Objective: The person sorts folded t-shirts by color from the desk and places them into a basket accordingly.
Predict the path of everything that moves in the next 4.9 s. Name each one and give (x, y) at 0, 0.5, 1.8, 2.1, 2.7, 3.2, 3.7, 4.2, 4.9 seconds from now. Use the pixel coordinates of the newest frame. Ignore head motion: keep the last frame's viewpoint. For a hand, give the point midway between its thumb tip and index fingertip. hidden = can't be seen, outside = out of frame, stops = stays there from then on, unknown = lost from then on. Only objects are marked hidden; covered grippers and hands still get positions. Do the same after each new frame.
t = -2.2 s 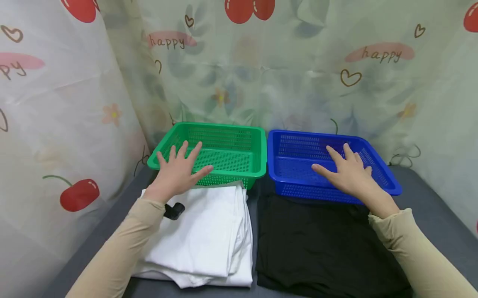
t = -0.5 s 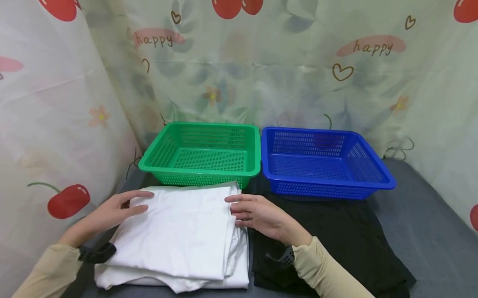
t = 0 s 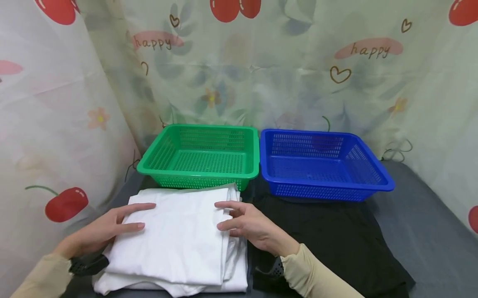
folded white t-shirt: (175, 233) (175, 232) (207, 158) (210, 145) (205, 161) stops
left hand: (153, 213) (154, 210) (178, 142) (182, 131) (180, 140) (184, 139) (160, 183) (156, 192) (151, 193)
right hand: (218, 212) (209, 214) (247, 149) (244, 140) (233, 143) (234, 145) (242, 180) (237, 198) (232, 199)

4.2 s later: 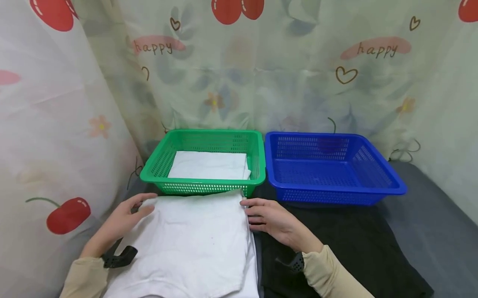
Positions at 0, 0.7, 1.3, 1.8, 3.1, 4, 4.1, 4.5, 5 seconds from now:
left hand: (160, 200) (155, 200) (156, 203) (150, 203) (162, 216) (158, 218) (159, 219) (162, 215) (162, 208)
right hand: (243, 205) (239, 206) (238, 208) (236, 213) (222, 228) (231, 227) (234, 222) (233, 208) (223, 219)

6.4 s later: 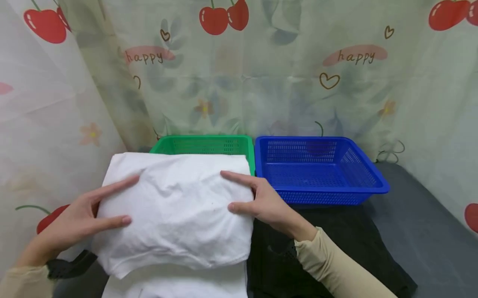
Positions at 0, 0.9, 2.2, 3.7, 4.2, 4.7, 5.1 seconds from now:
folded white t-shirt with collar: (176, 210) (203, 158) (199, 164) stops
folded white t-shirt with dark speck: (181, 283) (181, 283) (181, 283) (181, 283) (183, 250) (184, 251) (185, 246)
left hand: (138, 196) (177, 149) (154, 212) unknown
right hand: (225, 187) (234, 149) (241, 212) (227, 221) (218, 228) (219, 232) (221, 226)

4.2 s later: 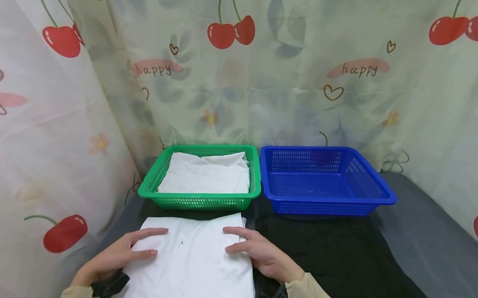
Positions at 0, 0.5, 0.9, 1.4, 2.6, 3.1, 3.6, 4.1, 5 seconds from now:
folded white t-shirt with dark speck: (191, 261) (192, 261) (193, 256) (199, 238) (206, 160) (205, 173) stops
left hand: (165, 236) (167, 238) (164, 232) (162, 215) (177, 143) (182, 158) (236, 202) (274, 222) (284, 233)
right hand: (225, 237) (226, 242) (228, 236) (236, 213) (237, 148) (241, 161) (306, 186) (349, 219) (353, 226)

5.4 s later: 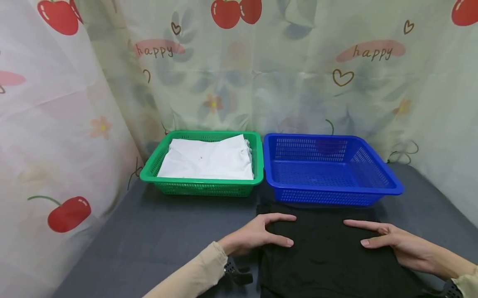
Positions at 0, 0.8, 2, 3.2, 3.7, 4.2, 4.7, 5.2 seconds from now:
folded black t-shirt: (332, 252) (330, 256) (330, 242) (320, 155) (312, 172) stops
left hand: (292, 227) (291, 234) (287, 217) (281, 139) (279, 147) (274, 199) (273, 217) (282, 220)
right hand: (350, 226) (347, 229) (352, 217) (342, 139) (351, 146) (366, 189) (366, 208) (364, 219)

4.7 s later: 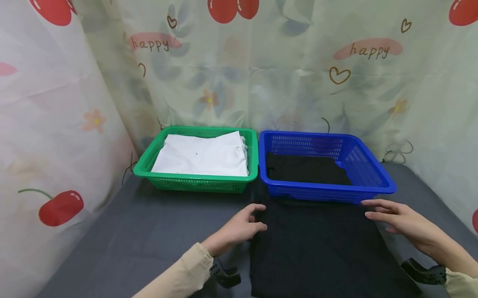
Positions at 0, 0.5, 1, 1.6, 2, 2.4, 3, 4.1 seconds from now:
folded black t-shirt: (322, 249) (322, 249) (321, 250) (321, 251) (321, 250) (319, 248) (315, 249) (314, 212)
left hand: (266, 214) (275, 217) (279, 225) (277, 228) (277, 229) (276, 227) (273, 222) (263, 187)
right hand: (359, 206) (356, 217) (343, 224) (339, 228) (339, 229) (339, 228) (339, 225) (353, 194)

